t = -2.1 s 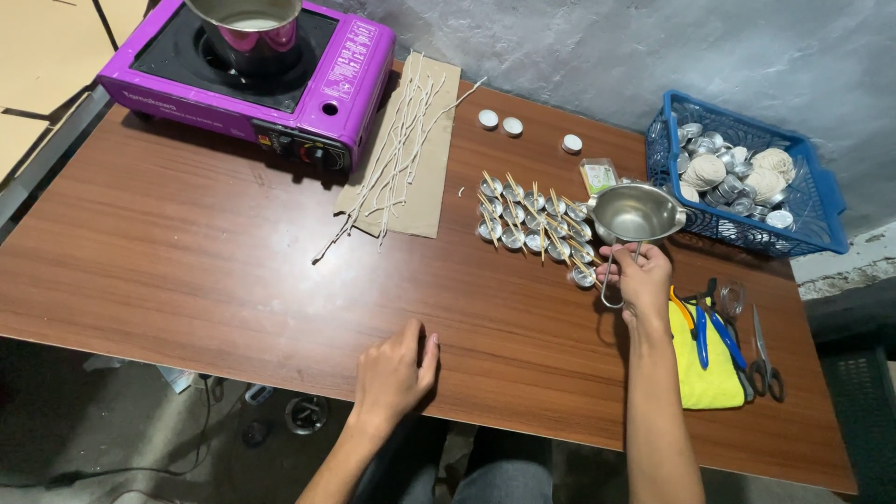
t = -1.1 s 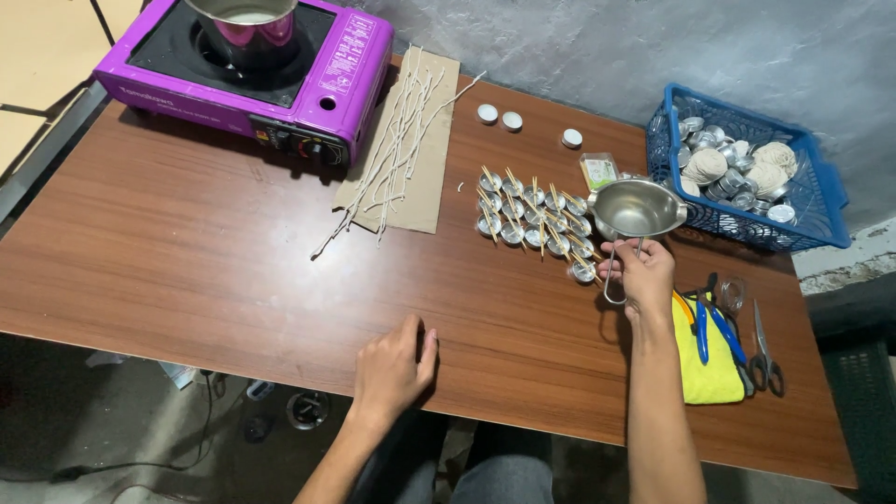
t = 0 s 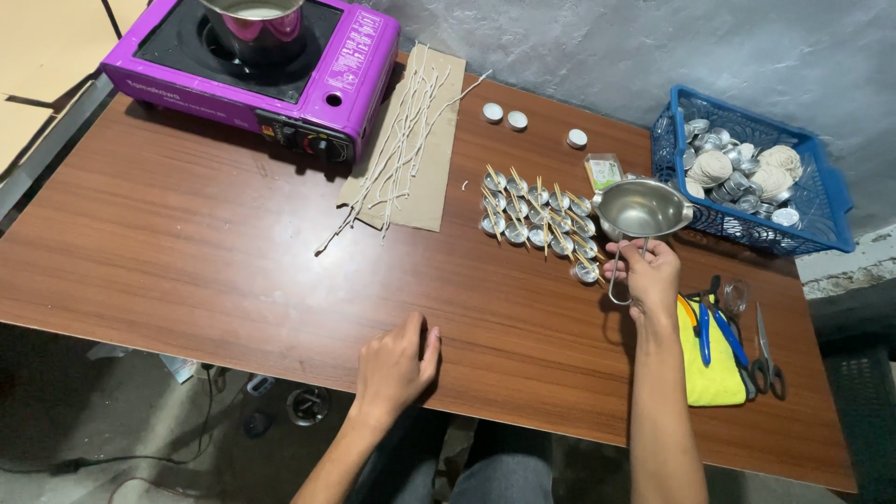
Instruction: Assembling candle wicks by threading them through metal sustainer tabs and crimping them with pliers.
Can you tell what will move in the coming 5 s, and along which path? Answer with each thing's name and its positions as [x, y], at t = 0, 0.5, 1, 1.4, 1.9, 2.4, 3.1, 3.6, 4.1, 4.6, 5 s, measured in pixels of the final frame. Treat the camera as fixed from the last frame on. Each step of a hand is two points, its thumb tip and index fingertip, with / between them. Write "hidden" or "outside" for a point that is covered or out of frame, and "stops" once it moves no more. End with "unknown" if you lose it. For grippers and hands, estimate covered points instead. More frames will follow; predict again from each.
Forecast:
steel wax pouring pot with wire handle: [643, 210] [643, 210] [645, 208] [634, 197] [630, 196] [629, 194] [629, 195] [622, 189] [611, 185] stops
right hand: [623, 243]/[632, 243] [625, 244]/[633, 243] [628, 243]/[636, 242] [616, 235]/[625, 233] [612, 235]/[623, 233] [614, 232]/[624, 231] [616, 232]/[625, 231] [610, 225]/[618, 224] [596, 224]/[606, 222] stops

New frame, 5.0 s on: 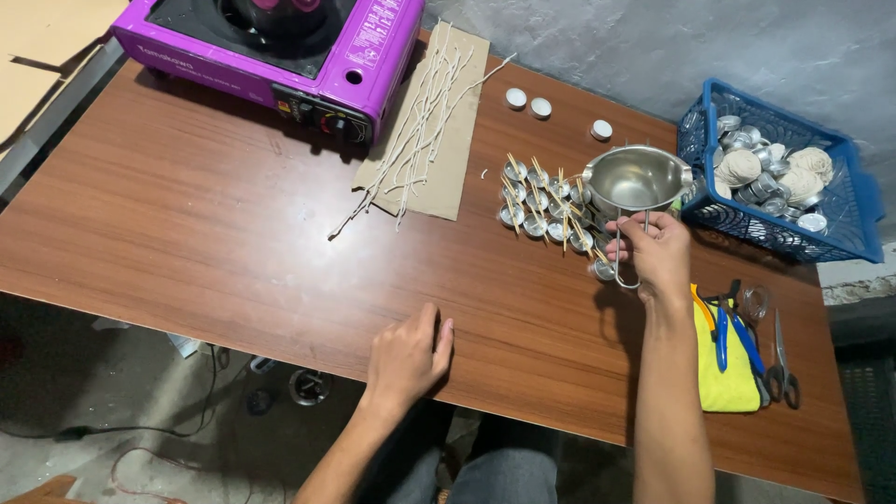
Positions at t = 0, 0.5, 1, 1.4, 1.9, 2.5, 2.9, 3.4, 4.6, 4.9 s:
steel wax pouring pot with wire handle: [637, 181] [639, 180] [641, 179] [636, 177] [619, 163] stops
right hand: [619, 219]/[630, 218] [620, 219]/[631, 217] [625, 218]/[633, 220] [625, 214]/[631, 215] [608, 203]/[616, 204] stops

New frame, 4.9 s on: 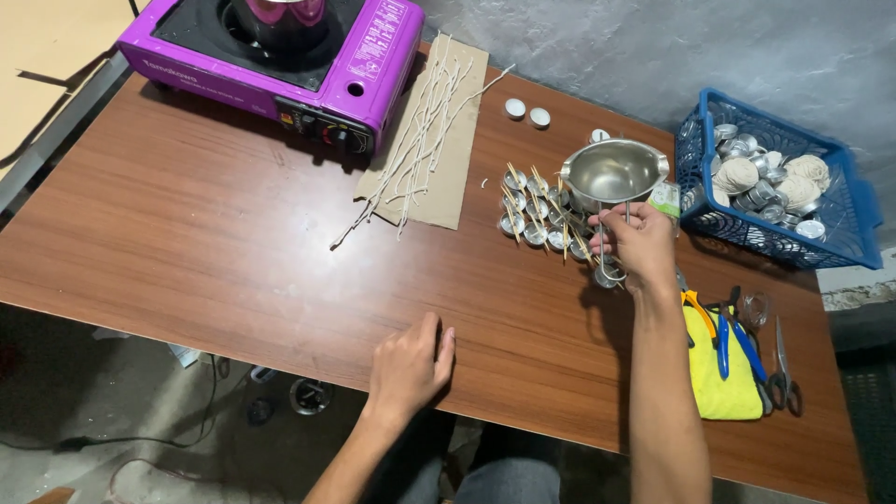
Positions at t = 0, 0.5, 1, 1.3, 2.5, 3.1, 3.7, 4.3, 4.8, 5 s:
steel wax pouring pot with wire handle: [613, 172] [608, 173] [593, 161] [591, 161] [593, 159] [594, 162] [632, 193] [677, 236] stops
right hand: [603, 213]/[611, 213] [603, 211]/[611, 212] [585, 204]/[593, 202] [581, 203]/[592, 201] [583, 203]/[592, 202] [583, 203]/[593, 203] [633, 238]/[640, 237] [663, 280]/[674, 278] [655, 279]/[667, 276] [653, 278]/[665, 275]

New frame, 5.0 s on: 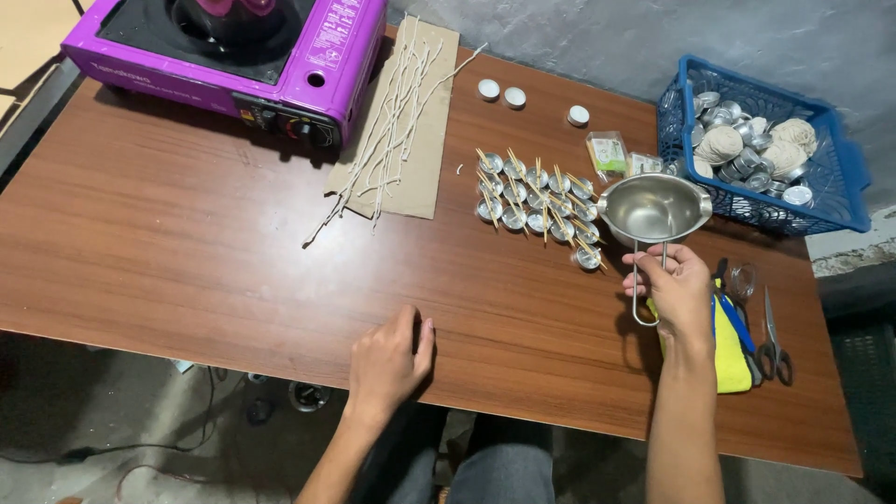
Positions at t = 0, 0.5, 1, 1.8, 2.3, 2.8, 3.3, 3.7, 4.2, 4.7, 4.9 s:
steel wax pouring pot with wire handle: [654, 210] [659, 210] [662, 209] [660, 209] [655, 206] [642, 196] [639, 193] [639, 196] [640, 196] [633, 194] [628, 191]
right hand: [636, 255]/[649, 251] [641, 255]/[653, 251] [644, 253]/[656, 250] [644, 253]/[655, 250] [644, 250]/[653, 248] [624, 243]/[635, 240] [622, 242]/[633, 238] [623, 244]/[634, 240] [626, 243]/[636, 240] [625, 240]/[636, 237] [617, 236]/[629, 233]

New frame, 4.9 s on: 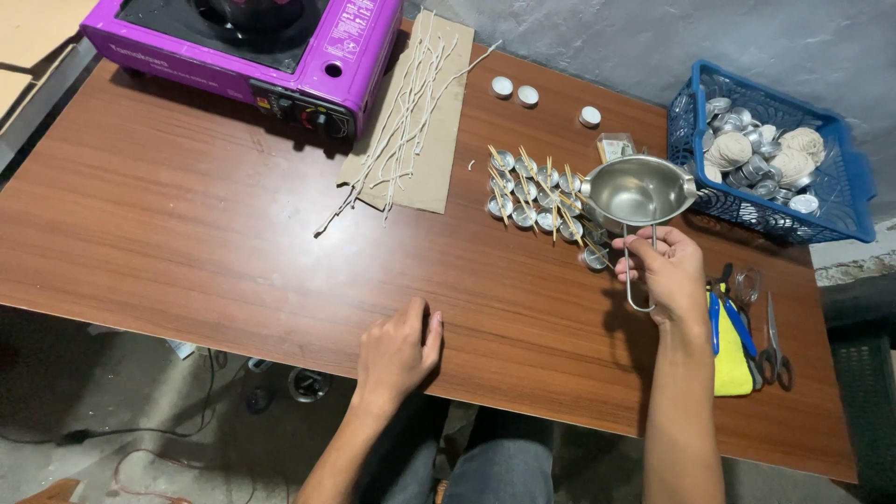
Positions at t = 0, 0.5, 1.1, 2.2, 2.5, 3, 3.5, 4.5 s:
steel wax pouring pot with wire handle: [638, 192] [628, 186] [625, 186] [624, 187] [623, 189] [607, 178] stops
right hand: [626, 237]/[637, 234] [613, 233]/[624, 229] [609, 232]/[620, 228] [608, 236]/[619, 231] [612, 233]/[623, 230] [592, 227]/[605, 222] stops

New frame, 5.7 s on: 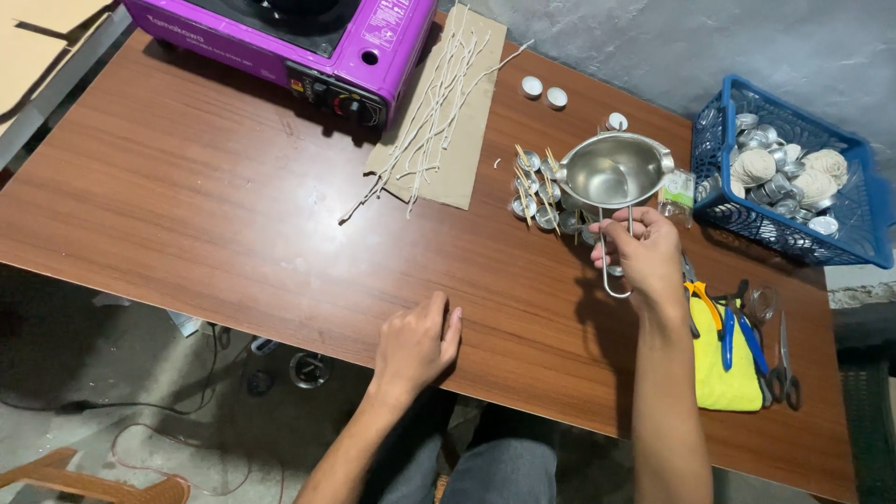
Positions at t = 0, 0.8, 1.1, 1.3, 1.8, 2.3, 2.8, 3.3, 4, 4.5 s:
steel wax pouring pot with wire handle: [613, 171] [606, 169] [608, 169] [609, 167] [608, 168] [609, 167] [613, 197] [610, 197] [600, 192] [600, 189]
right hand: [601, 223]/[612, 218] [593, 221]/[603, 216] [595, 221]/[605, 217] [596, 221]/[606, 215] [594, 220]/[604, 214] [595, 219]/[605, 215] [607, 252]/[618, 245] [596, 255]/[608, 247] [587, 251]/[597, 243] [586, 250]/[597, 242]

